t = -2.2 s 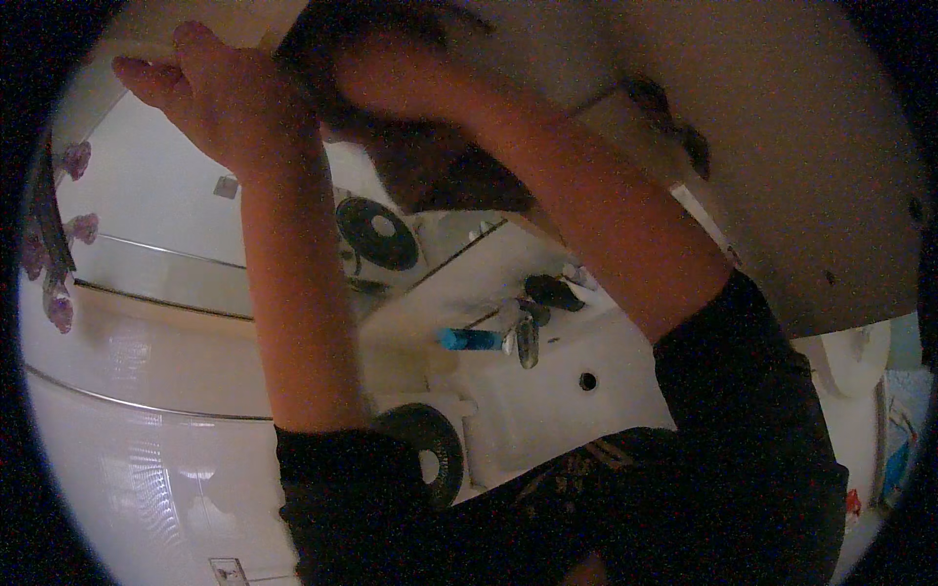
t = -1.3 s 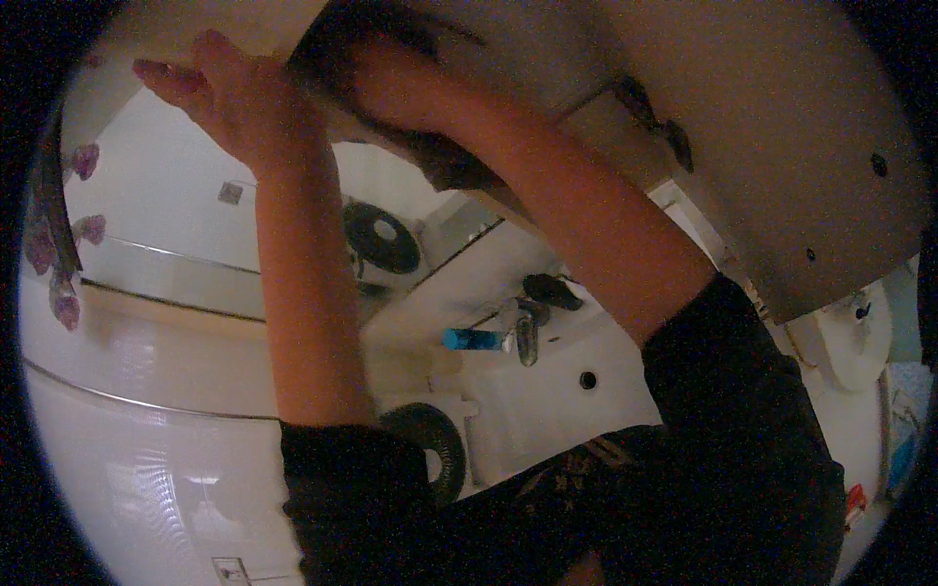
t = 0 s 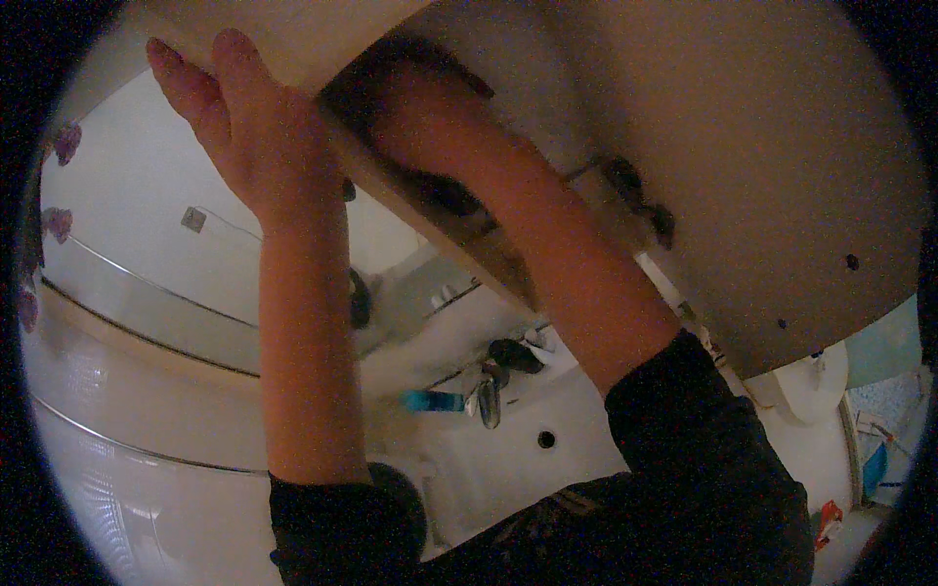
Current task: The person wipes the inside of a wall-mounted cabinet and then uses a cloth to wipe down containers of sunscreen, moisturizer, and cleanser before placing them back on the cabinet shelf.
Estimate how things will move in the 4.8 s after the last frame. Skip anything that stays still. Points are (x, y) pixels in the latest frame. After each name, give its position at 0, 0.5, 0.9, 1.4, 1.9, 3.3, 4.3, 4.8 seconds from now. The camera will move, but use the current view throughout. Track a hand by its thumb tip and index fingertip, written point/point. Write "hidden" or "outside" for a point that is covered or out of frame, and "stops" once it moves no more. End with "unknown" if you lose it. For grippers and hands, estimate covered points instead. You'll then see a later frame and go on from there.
brown cleaning cloth: (399, 95) (472, 213) (462, 152) (424, 108) (468, 141) (610, 182) (599, 195) (615, 186)
left hand: (234, 34)/(180, 37) (227, 51)/(172, 52) (239, 33)/(192, 31) (248, 32)/(195, 38) (249, 46)/(196, 49) outside outside outside
right hand: (370, 106)/(361, 89) (445, 205)/(432, 187) (379, 147)/(358, 117) (399, 148)/(382, 115) (449, 169)/(432, 130) (599, 183)/(607, 157) (565, 216)/(565, 193) (611, 183)/(610, 160)

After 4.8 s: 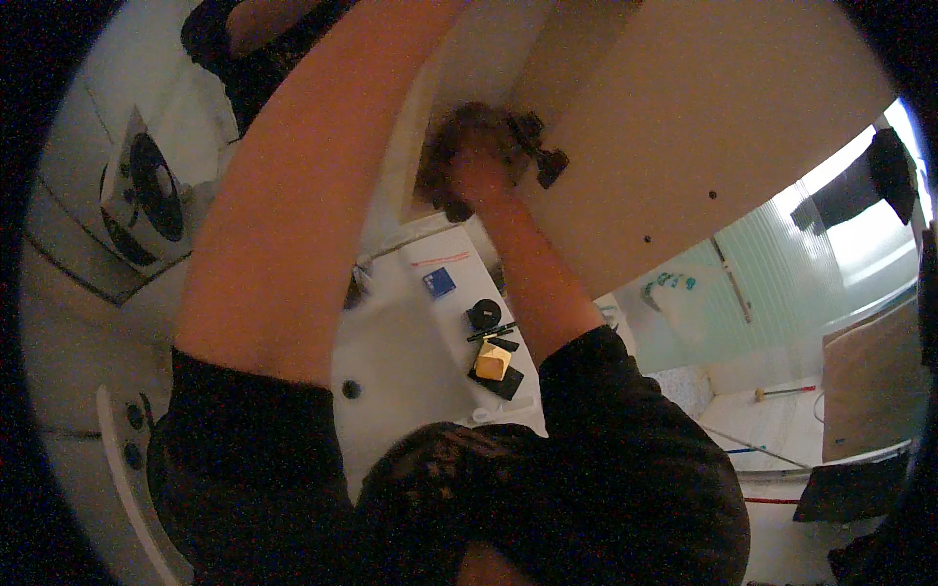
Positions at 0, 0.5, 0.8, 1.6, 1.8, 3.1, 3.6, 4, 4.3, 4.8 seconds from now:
brown cleaning cloth: (466, 151) (503, 153) (537, 150) (564, 94) (565, 114) (455, 183) (450, 214) (458, 213) (453, 229) (455, 297)
right hand: (465, 147)/(470, 129) (511, 152)/(516, 146) (547, 87)/(551, 76) (576, 26)/(582, 18) (575, 57)/(582, 55) (441, 193)/(445, 189) (450, 182)/(455, 176) (453, 192)/(455, 188) (462, 211)/(461, 210) (466, 266)/(447, 248)

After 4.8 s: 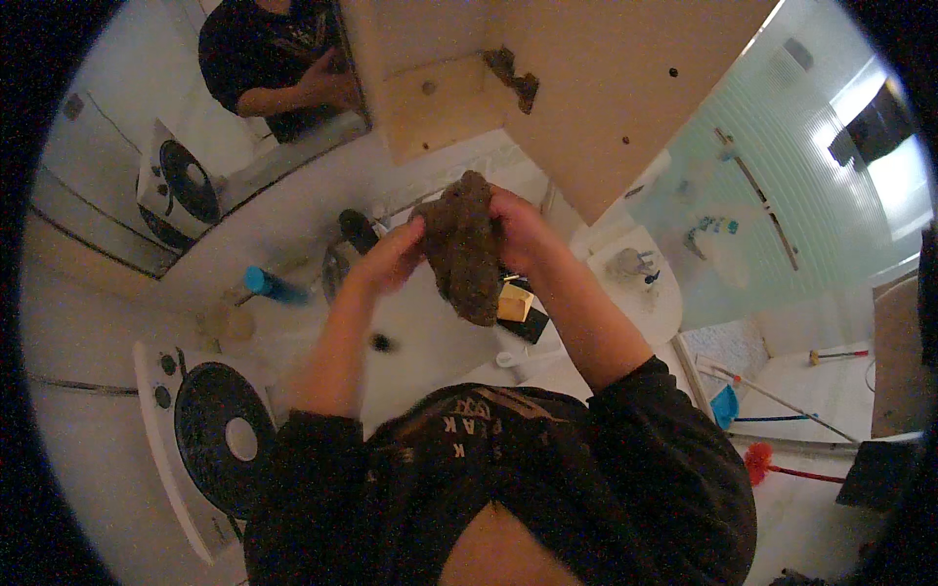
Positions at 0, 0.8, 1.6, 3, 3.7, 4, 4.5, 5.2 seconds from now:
brown cleaning cloth: (465, 246) (471, 107) (461, 144) (458, 87) (451, 36) (446, 70) (422, 104) (427, 237)
left hand: (418, 217)/(445, 216) (484, 126)/(475, 110) (446, 105)/(437, 105) (451, 76)/(458, 48) (450, 43)/(459, 20) (445, 81)/(445, 64) (410, 101)/(408, 89) (363, 208)/(364, 190)
right hand: (472, 208)/(449, 190) (641, 159)/(662, 118) (607, 155)/(639, 119) (588, 156)/(620, 120) (598, 161)/(626, 124) (599, 158)/(624, 121) (627, 156)/(668, 124) (450, 165)/(421, 173)

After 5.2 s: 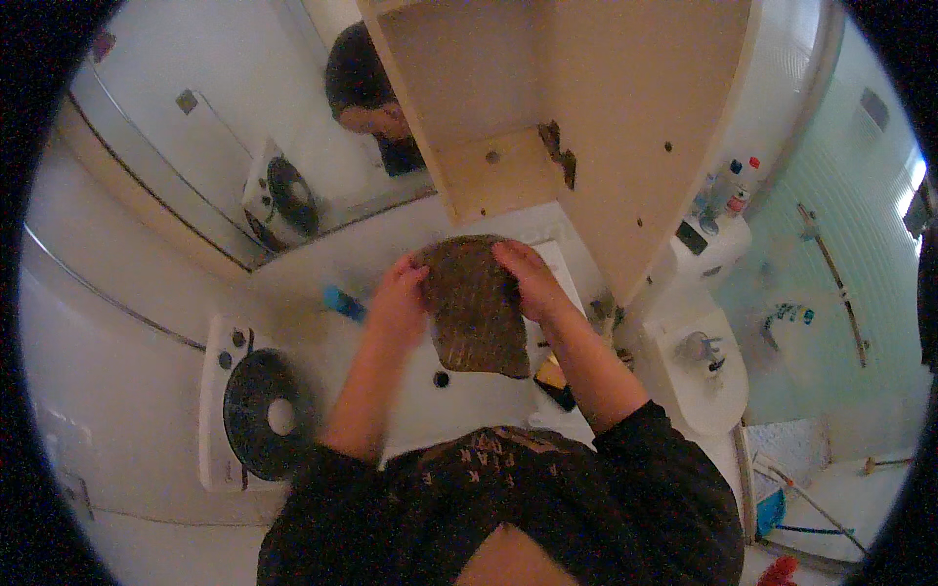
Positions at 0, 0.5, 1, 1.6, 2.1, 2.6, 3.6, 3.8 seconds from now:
brown cleaning cloth: (475, 302) (417, 128) (446, 196) (453, 197) (476, 58) (473, 111) (501, 159) (490, 158)
left hand: (425, 269)/(431, 253) (369, 105)/(367, 85) outside outside outside outside outside outside
right hand: (499, 244)/(479, 245) (401, 55)/(404, 34) (435, 166)/(427, 146) (449, 148)/(443, 150) (437, 35)/(438, 12) (453, 98)/(444, 77) (512, 137)/(508, 119) (481, 162)/(476, 144)

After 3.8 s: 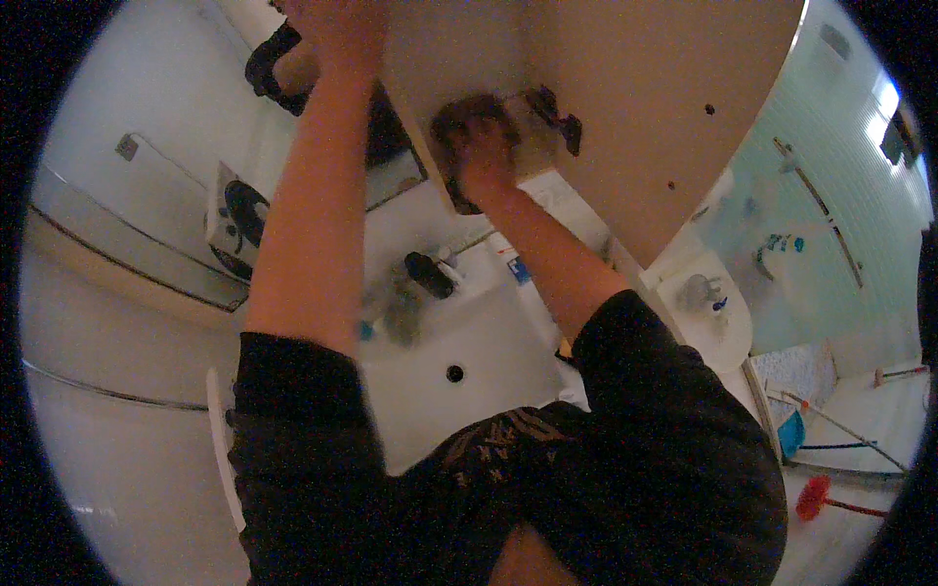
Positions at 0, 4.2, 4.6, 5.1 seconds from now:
brown cleaning cloth: (469, 135) (513, 196) (513, 197) (491, 207)
right hand: (460, 141)/(452, 122) (446, 197)/(436, 175) (461, 201)/(444, 186) (455, 182)/(449, 171)

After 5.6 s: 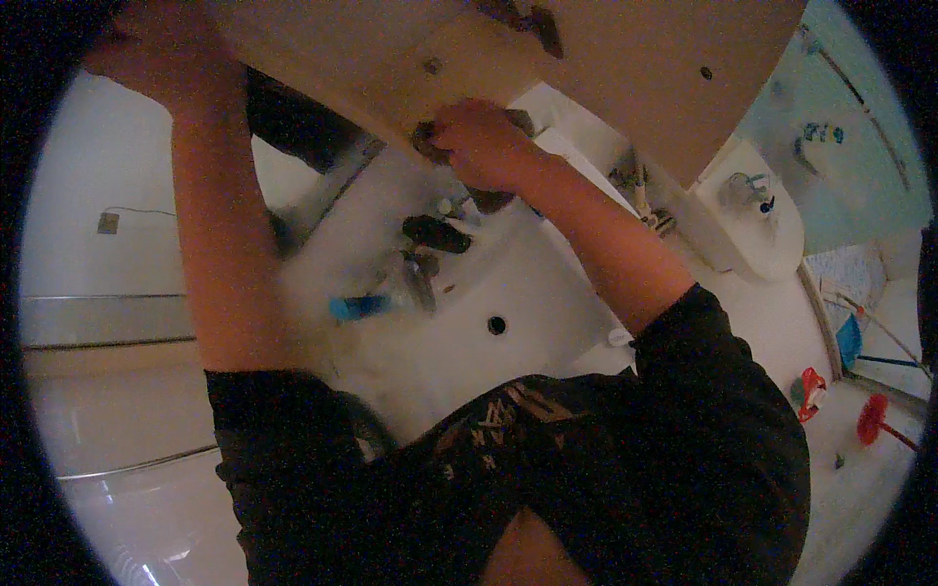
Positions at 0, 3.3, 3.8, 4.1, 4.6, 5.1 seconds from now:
brown cleaning cloth: (481, 154) (512, 139) (533, 140) (519, 103) (439, 279) (428, 274)
right hand: (452, 150)/(438, 138) (486, 76)/(489, 65) (549, 95)/(546, 74) (512, 112)/(519, 89) (445, 218)/(418, 189) (468, 188)/(458, 168)

